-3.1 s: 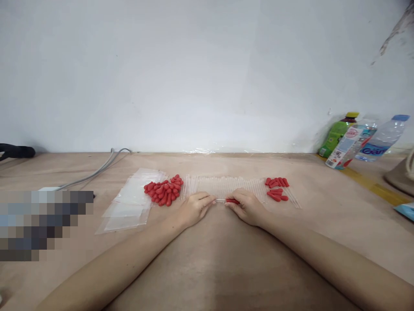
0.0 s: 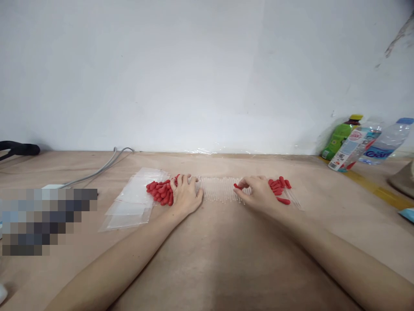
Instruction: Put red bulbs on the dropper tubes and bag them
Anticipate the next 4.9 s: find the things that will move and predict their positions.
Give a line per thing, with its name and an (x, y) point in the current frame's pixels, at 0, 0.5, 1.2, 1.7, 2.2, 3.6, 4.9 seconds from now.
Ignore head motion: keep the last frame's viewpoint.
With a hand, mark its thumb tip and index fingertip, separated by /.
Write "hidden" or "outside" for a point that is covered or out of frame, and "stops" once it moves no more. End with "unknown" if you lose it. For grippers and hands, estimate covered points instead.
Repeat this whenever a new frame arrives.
red rubber bulb: (238, 186) (233, 195) (232, 196) (235, 192) (234, 193) (234, 201) (236, 199)
clear dropper tube: hidden (199, 185) (219, 195) (219, 192) (220, 192) (222, 199) (222, 199)
left hand: (202, 188)/(199, 183) (200, 187)/(195, 183) (213, 198)/(212, 197) (215, 194)/(215, 194) (214, 195)/(218, 193) (213, 201)/(225, 198) (216, 202)/(222, 198)
right hand: (239, 189)/(242, 190) (233, 197)/(231, 195) (233, 197)/(230, 196) (235, 194)/(231, 193) (234, 196)/(229, 193) (232, 204)/(230, 204) (230, 202)/(228, 201)

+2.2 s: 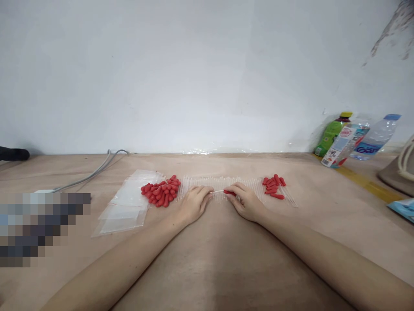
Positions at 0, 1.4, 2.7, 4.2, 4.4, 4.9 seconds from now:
red rubber bulb: (230, 193) (230, 200) stops
clear dropper tube: (215, 192) (218, 199) stops
left hand: (210, 196)/(214, 193) (209, 201)/(221, 198) (211, 202)/(218, 198) stops
right hand: (230, 195)/(224, 193) (228, 203)/(226, 204) (226, 202)/(224, 201) (225, 205)/(224, 204) (223, 204)/(224, 203) (227, 203)/(226, 202)

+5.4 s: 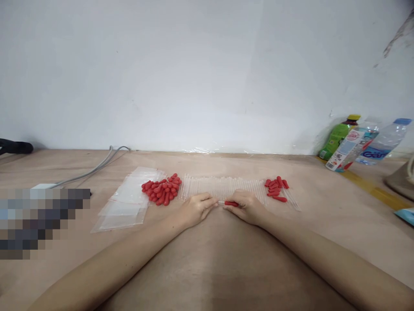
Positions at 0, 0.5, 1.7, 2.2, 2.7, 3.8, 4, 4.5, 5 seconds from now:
red rubber bulb: (231, 204) (231, 199) (283, 180) hidden hidden (285, 182) stops
clear dropper tube: (218, 203) (217, 200) (290, 196) hidden hidden (292, 198) stops
red rubber bulb: hidden hidden hidden (273, 181) (255, 174) (234, 196) stops
left hand: (216, 206)/(221, 202) (215, 204)/(220, 199) (209, 195)/(208, 189) (209, 195)/(208, 189) (207, 192)/(204, 187) (202, 193)/(195, 195) (201, 192)/(195, 194) (202, 193)/(195, 195) (197, 188)/(192, 192)
right hand: (226, 206)/(226, 206) (226, 204)/(225, 199) (280, 173)/(280, 175) (266, 181)/(268, 182) (251, 175)/(250, 171) (233, 197)/(230, 198) stops

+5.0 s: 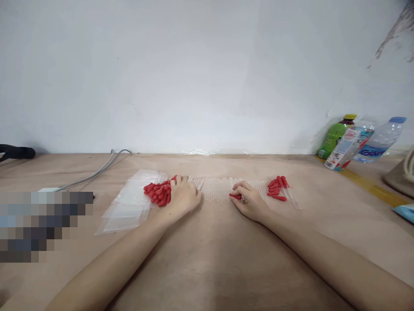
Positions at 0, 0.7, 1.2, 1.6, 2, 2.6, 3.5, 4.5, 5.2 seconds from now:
red rubber bulb: (235, 196) (238, 188) (231, 192) (232, 191) (232, 194) (231, 200) (233, 200) (232, 193) (233, 188)
clear dropper tube: (201, 185) (219, 190) (220, 191) (218, 192) (219, 193) (219, 198) (219, 200) (218, 196) (219, 195)
left hand: (198, 189)/(193, 194) (207, 190)/(207, 192) (216, 196)/(221, 192) (209, 194)/(217, 189) (211, 196)/(219, 191) (214, 200)/(220, 197) (213, 203)/(217, 200) (215, 200)/(219, 196) (215, 199)/(218, 193)
right hand: (234, 197)/(234, 199) (235, 192)/(230, 187) (230, 194)/(227, 195) (232, 193)/(226, 189) (230, 197)/(224, 195) (230, 202)/(227, 203) (230, 203)/(229, 204) (230, 197)/(227, 192) (230, 192)/(227, 185)

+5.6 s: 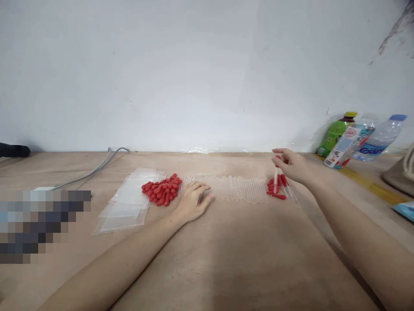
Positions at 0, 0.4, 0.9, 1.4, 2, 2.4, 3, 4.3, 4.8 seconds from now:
red rubber bulb: (278, 161) (283, 174) (283, 176) (284, 177) (286, 178) stops
clear dropper tube: (276, 180) (287, 191) (288, 192) (289, 193) (291, 194) stops
red rubber bulb: hidden hidden hidden (275, 179) (248, 175) (233, 189) (232, 190) (233, 196) (232, 201)
clear dropper tube: hidden hidden hidden hidden hidden (202, 185) (215, 186) (220, 196) (219, 200)
left hand: (213, 196)/(212, 189) (212, 196)/(212, 193) (212, 196)/(213, 193) (208, 192)/(207, 186) (203, 192)/(199, 189) (202, 190)/(197, 190) (207, 189)/(207, 191) (204, 199)/(219, 197) (215, 203)/(219, 201)
right hand: (272, 159)/(271, 154) (280, 173)/(282, 173) (278, 175)/(280, 176) (270, 180)/(269, 181) (248, 175)/(248, 171) (234, 191)/(228, 190) (233, 193)/(227, 188) (232, 198)/(227, 198) (230, 204)/(227, 203)

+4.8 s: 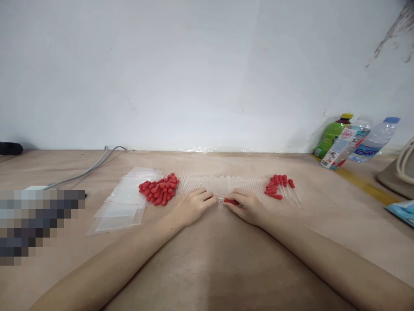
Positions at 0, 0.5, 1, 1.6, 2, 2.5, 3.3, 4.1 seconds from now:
red rubber bulb: (230, 200) (231, 197) (228, 201) (228, 193) (250, 167) (285, 174) hidden (284, 178)
clear dropper tube: (217, 200) (217, 197) (215, 201) (214, 196) (243, 186) (288, 192) hidden (289, 193)
red rubber bulb: hidden hidden hidden hidden hidden hidden (275, 179) (229, 190)
left hand: (213, 202)/(217, 201) (212, 199)/(214, 197) (214, 203)/(215, 202) (213, 197)/(214, 199) (210, 195)/(212, 191) (207, 195)/(208, 192) (200, 189)/(199, 183) (199, 188)/(195, 188)
right hand: (228, 204)/(225, 203) (228, 199)/(226, 200) (224, 205)/(223, 204) (225, 199)/(223, 187) (251, 164)/(247, 159) (281, 171)/(283, 172) (272, 182)/(271, 184) (231, 193)/(225, 189)

